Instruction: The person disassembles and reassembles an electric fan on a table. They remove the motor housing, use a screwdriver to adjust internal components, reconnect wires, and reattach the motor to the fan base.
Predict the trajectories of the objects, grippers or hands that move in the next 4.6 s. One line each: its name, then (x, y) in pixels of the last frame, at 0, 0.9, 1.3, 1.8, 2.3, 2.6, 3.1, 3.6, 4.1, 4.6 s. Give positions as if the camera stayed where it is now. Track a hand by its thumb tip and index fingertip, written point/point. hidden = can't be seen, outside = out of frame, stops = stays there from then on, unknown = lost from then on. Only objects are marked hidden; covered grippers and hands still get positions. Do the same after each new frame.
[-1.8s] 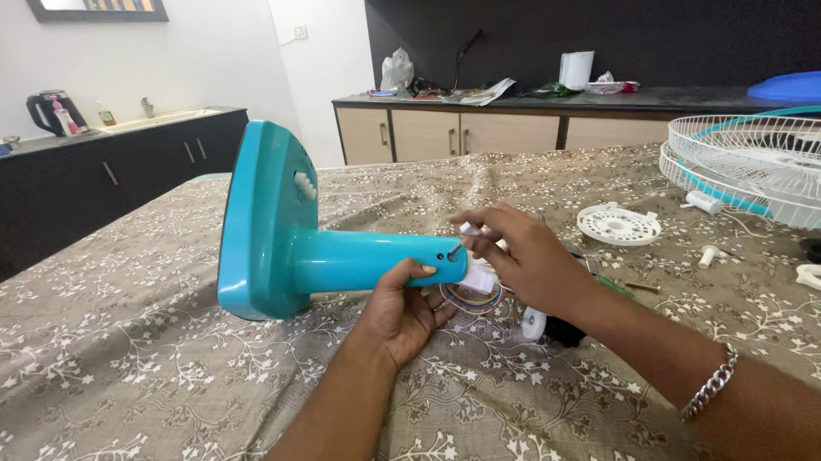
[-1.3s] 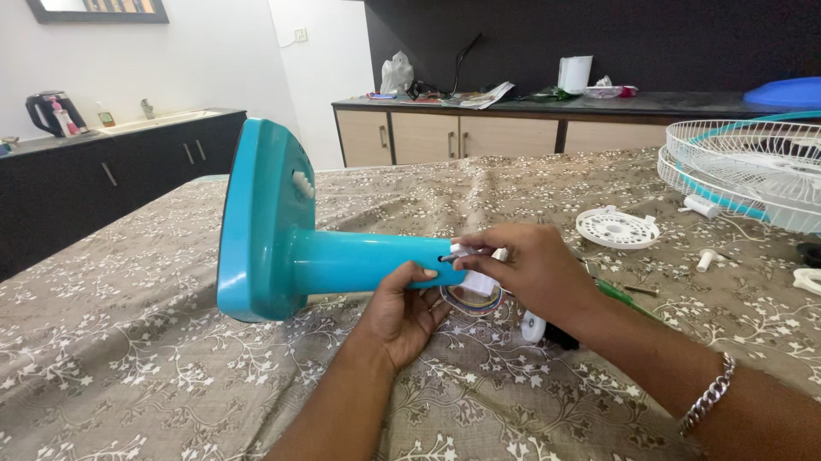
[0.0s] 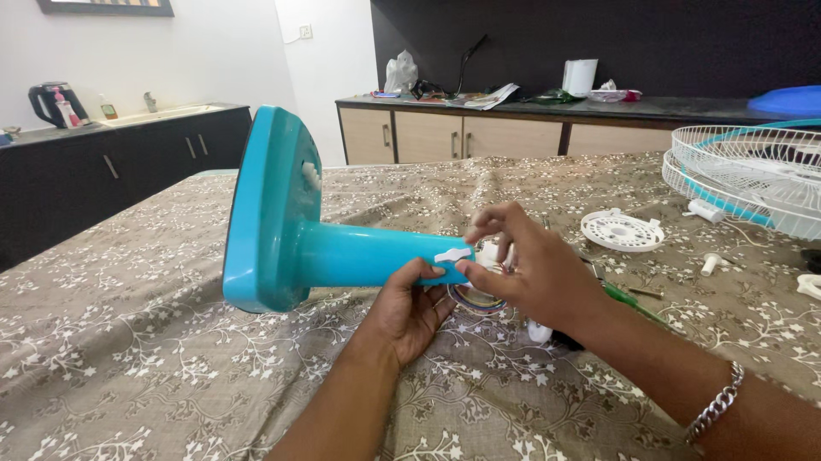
fan motor assembly with wires: (546, 332) (546, 332) (546, 332) (546, 332) (546, 332) (546, 332) (546, 332) (546, 332) (546, 332) (557, 301)
right hand: (450, 266)/(472, 216) (471, 268)/(488, 250) (451, 306)/(442, 240) (449, 284)/(471, 233) (459, 266)/(483, 237) (459, 278)/(468, 242) (455, 277)/(449, 253) (425, 265)/(438, 246) (495, 250)/(511, 216) (519, 249)/(534, 255)

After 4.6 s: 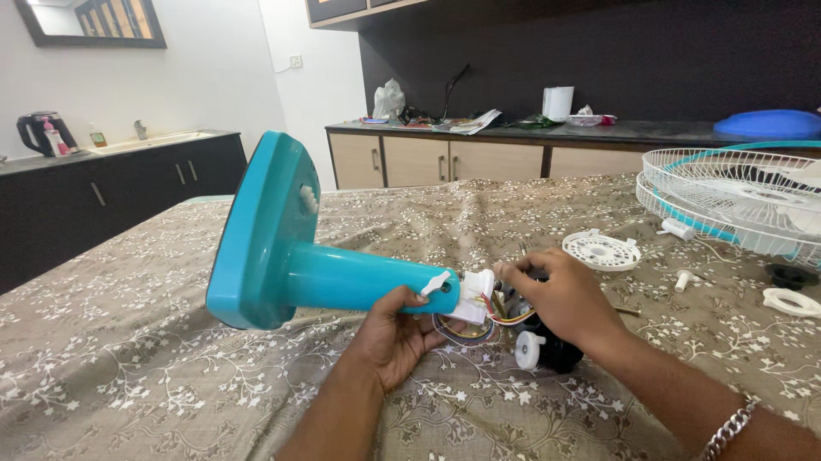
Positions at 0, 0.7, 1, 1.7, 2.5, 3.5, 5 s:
teal fan base with stand: (300, 261) (304, 262) (306, 261) (307, 263) (319, 253) (318, 256) (311, 259)
white wing screw: (436, 283) (442, 287) (442, 286) (442, 284) (449, 274) (450, 274) (443, 278)
fan motor assembly with wires: (534, 323) (533, 323) (531, 322) (530, 323) (515, 322) (533, 336) (533, 336)
left hand: (421, 296)/(442, 289) (425, 301)/(439, 293) (427, 299)/(440, 293) (427, 298)/(444, 293) (433, 289)/(453, 287) stops
right hand: (501, 272)/(516, 277) (515, 265)/(521, 272) (505, 271)/(517, 266) (490, 312)/(490, 285) (475, 318)/(486, 270) (452, 283)/(483, 274) (427, 288)/(443, 270)

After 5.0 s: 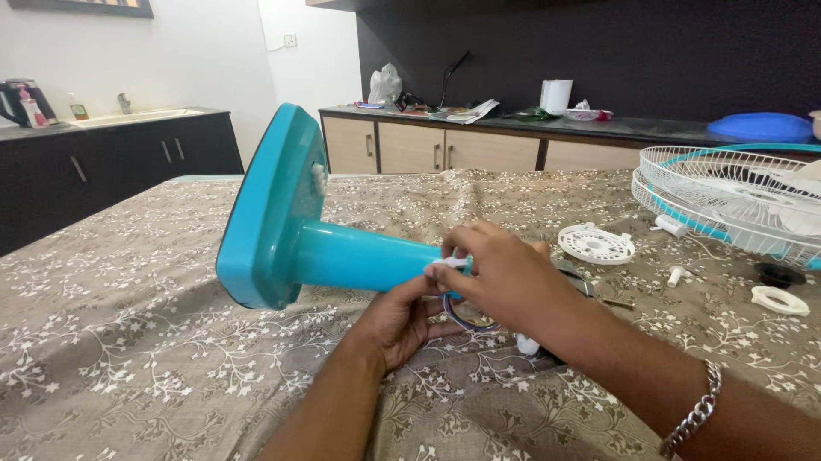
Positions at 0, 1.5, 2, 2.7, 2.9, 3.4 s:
right hand: (431, 274)/(447, 256) (487, 318)/(478, 283) (455, 262)/(478, 249) (448, 274)/(445, 263) (452, 260)/(460, 240) (452, 270)/(457, 249)

